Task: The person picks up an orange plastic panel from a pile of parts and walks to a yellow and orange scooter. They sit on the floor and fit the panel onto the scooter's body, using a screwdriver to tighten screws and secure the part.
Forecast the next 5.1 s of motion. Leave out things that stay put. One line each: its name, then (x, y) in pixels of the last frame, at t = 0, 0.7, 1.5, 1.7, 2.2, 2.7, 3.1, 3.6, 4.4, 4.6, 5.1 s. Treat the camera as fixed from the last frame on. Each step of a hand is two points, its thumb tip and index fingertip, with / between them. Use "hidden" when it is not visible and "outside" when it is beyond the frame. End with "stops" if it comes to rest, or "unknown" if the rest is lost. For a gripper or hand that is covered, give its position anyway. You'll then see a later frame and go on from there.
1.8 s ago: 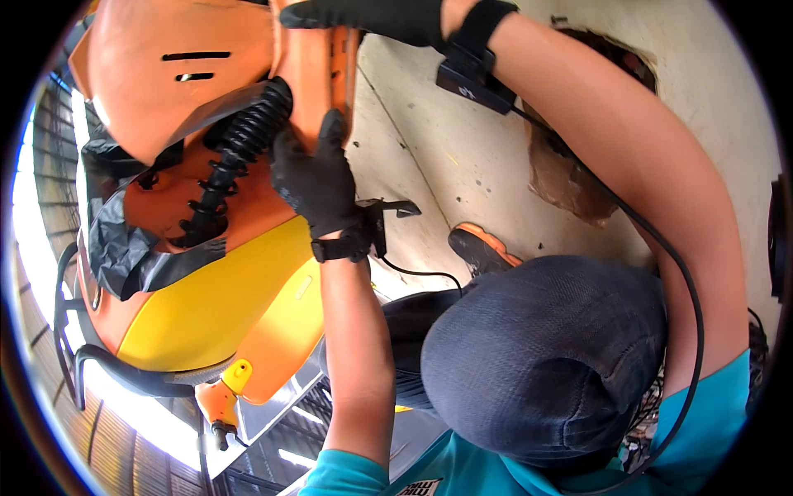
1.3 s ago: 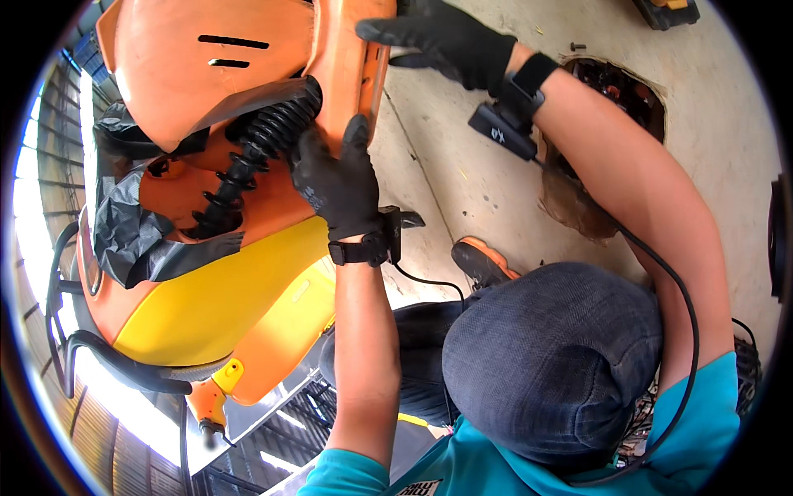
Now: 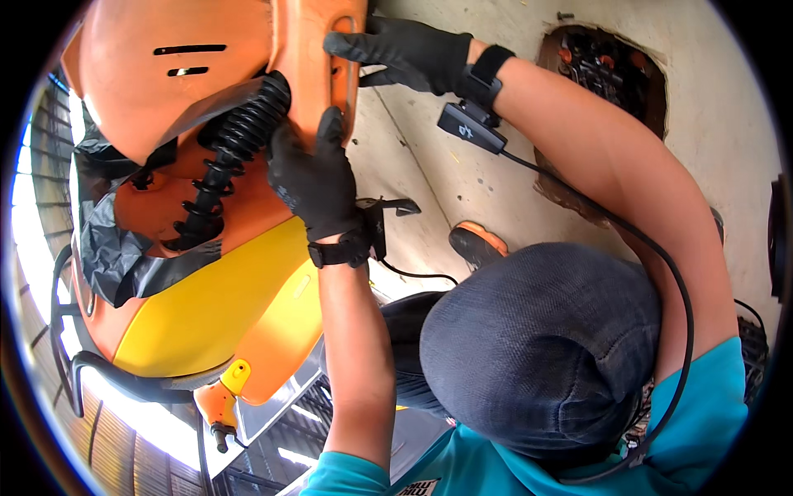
orange plastic cover panel: (317, 60) (316, 61) (312, 62) (310, 61) (309, 64) (312, 61) (310, 63) (311, 61) (319, 47) stops
left hand: (332, 113)/(294, 121) (331, 112)/(294, 121) (331, 110)/(294, 124) (333, 112)/(297, 121) (331, 114)/(292, 121) (331, 114)/(292, 122) (329, 112)/(296, 130) (330, 110)/(297, 122) (341, 113)/(306, 128) (339, 113)/(310, 136) (340, 111)/(311, 135)
right hand: (326, 48)/(321, 45) (324, 49)/(326, 43) (322, 52)/(319, 38) (320, 52)/(318, 40) (319, 60)/(327, 43) (322, 51)/(325, 43) (318, 56)/(321, 45) (320, 34)/(320, 16) (329, 14)/outside (303, 3)/outside (301, 21)/outside

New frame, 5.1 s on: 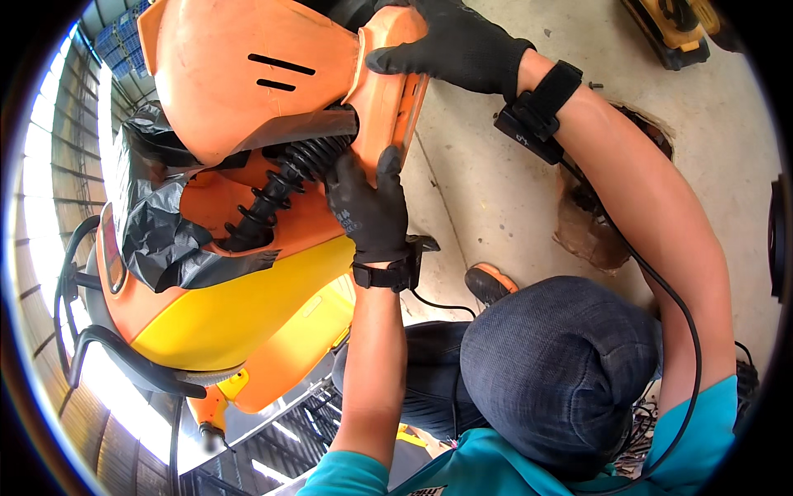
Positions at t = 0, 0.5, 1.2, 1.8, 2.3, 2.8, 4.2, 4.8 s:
orange plastic cover panel: (388, 89) (389, 91) (388, 89) (392, 88) (379, 91) (378, 90) (378, 96) (378, 103)
left hand: (394, 149)/(364, 166) (397, 147)/(354, 150) unknown
right hand: (380, 62)/(378, 4) (375, 57)/outside (376, 56)/outside (382, 56)/outside (365, 63)/(371, 15) (366, 59)/(356, 34) (411, 30)/(368, 45) (400, 35)/(364, 42)

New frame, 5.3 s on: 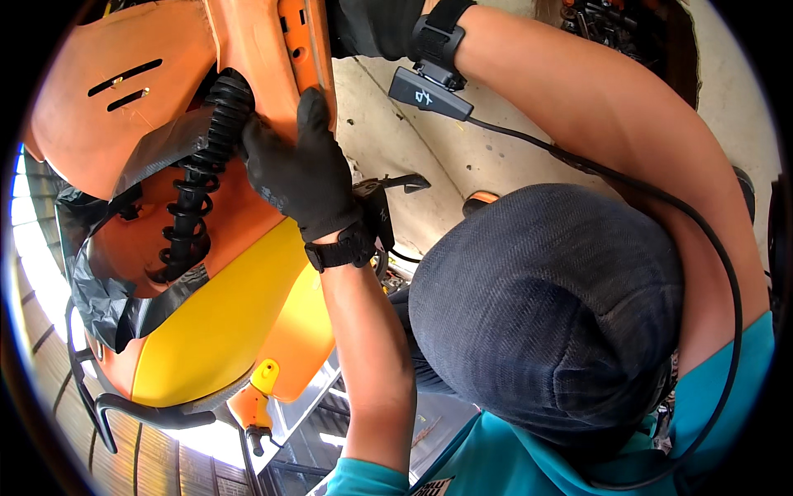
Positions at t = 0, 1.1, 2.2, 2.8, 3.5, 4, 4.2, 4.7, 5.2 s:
orange plastic cover panel: (278, 52) (281, 76) (276, 70) (295, 38) (272, 54) (276, 56) (274, 58) (282, 51) (276, 55)
left hand: (316, 95)/(275, 120) (316, 154)/(259, 140) (320, 131)/(260, 129) (320, 120)/(270, 128) (310, 120)/(266, 130) (311, 123)/(270, 134) (312, 123)/(269, 133) (313, 122)/(266, 127) (310, 121)/(265, 126)
right hand: outside (285, 41)/(271, 12) (280, 47)/(266, 5) (296, 49)/outside (429, 107)/(418, 95) (314, 55)/(328, 35) (305, 50)/outside (310, 53)/outside (304, 52)/outside

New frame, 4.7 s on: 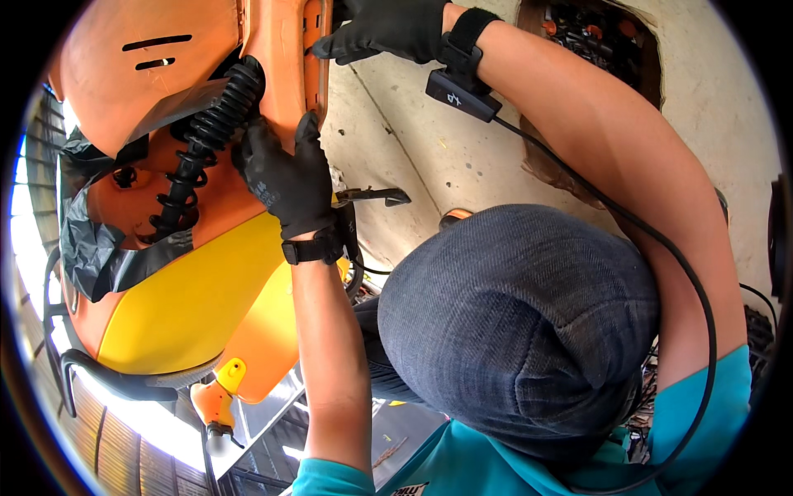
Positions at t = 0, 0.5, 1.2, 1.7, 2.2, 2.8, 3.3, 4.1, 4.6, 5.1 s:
orange plastic cover panel: (290, 52) (284, 54) (375, 66) (410, 87) (430, 77) (426, 66) stops
left hand: (308, 121)/(265, 119) (306, 119)/(264, 118) (341, 143)/(300, 114) (298, 137)/(280, 120) (316, 123)/(287, 115) (307, 111)/(290, 97) (301, 101)/(290, 86) (483, 118)/(468, 104) (491, 96)/(488, 93) (497, 75)/(493, 76)
right hand: (316, 56)/outside (311, 55)/outside (388, 85)/(385, 69) (406, 91)/(415, 71) (426, 78)/(445, 60) (423, 157)/(437, 152) (482, 45)/(455, 16) outside outside (521, 82)/(546, 77)

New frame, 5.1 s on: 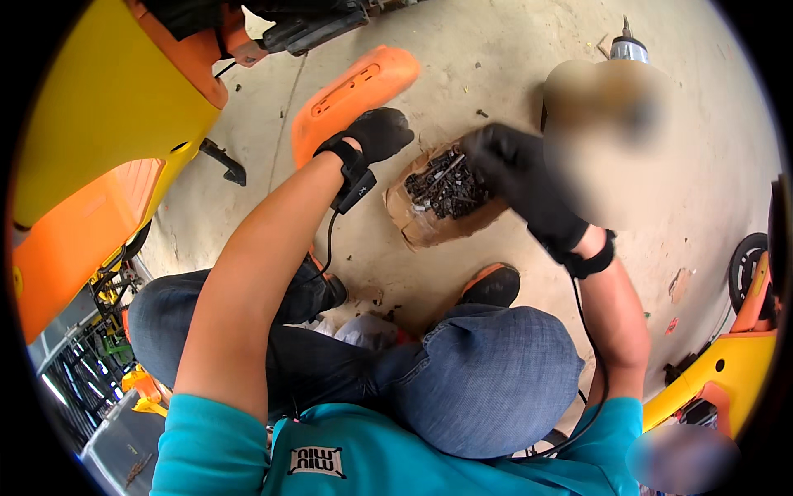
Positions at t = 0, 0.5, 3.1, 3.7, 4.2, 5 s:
rusty metal axle rod: hidden hidden hidden hidden (443, 394) (424, 397)
left hand: (405, 137)/(399, 135) (426, 142)/(423, 147) outside (421, 391)/(425, 391) (441, 401)/(445, 399) (431, 396)/(434, 395)
right hand: (473, 151)/(477, 156) (463, 233)/(459, 223) unknown

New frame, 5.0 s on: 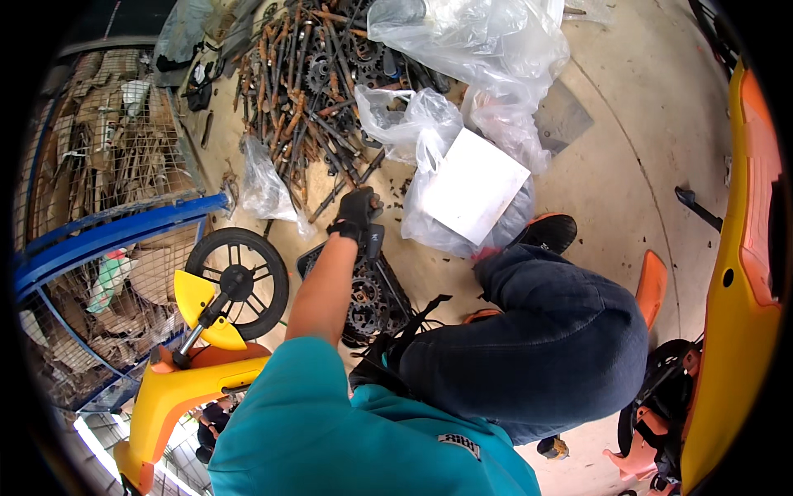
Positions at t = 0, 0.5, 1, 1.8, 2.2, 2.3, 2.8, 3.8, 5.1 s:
rusty metal axle rod: (368, 174) (420, 129) (658, 281) (646, 305) (644, 296) (644, 304) (620, 329) (626, 336) (626, 338)
cardboard box of screws: hidden hidden (630, 464) (576, 342) (513, 364) (519, 386) (560, 419) stops
left hand: (371, 189)/(372, 193) (380, 194)/(393, 194) (635, 273)/(621, 263) (631, 297)/(621, 286) (627, 297)/(616, 284) (625, 304)/(613, 292) (594, 310)/(592, 301) (666, 341)/(663, 329) (663, 352)/(661, 356)

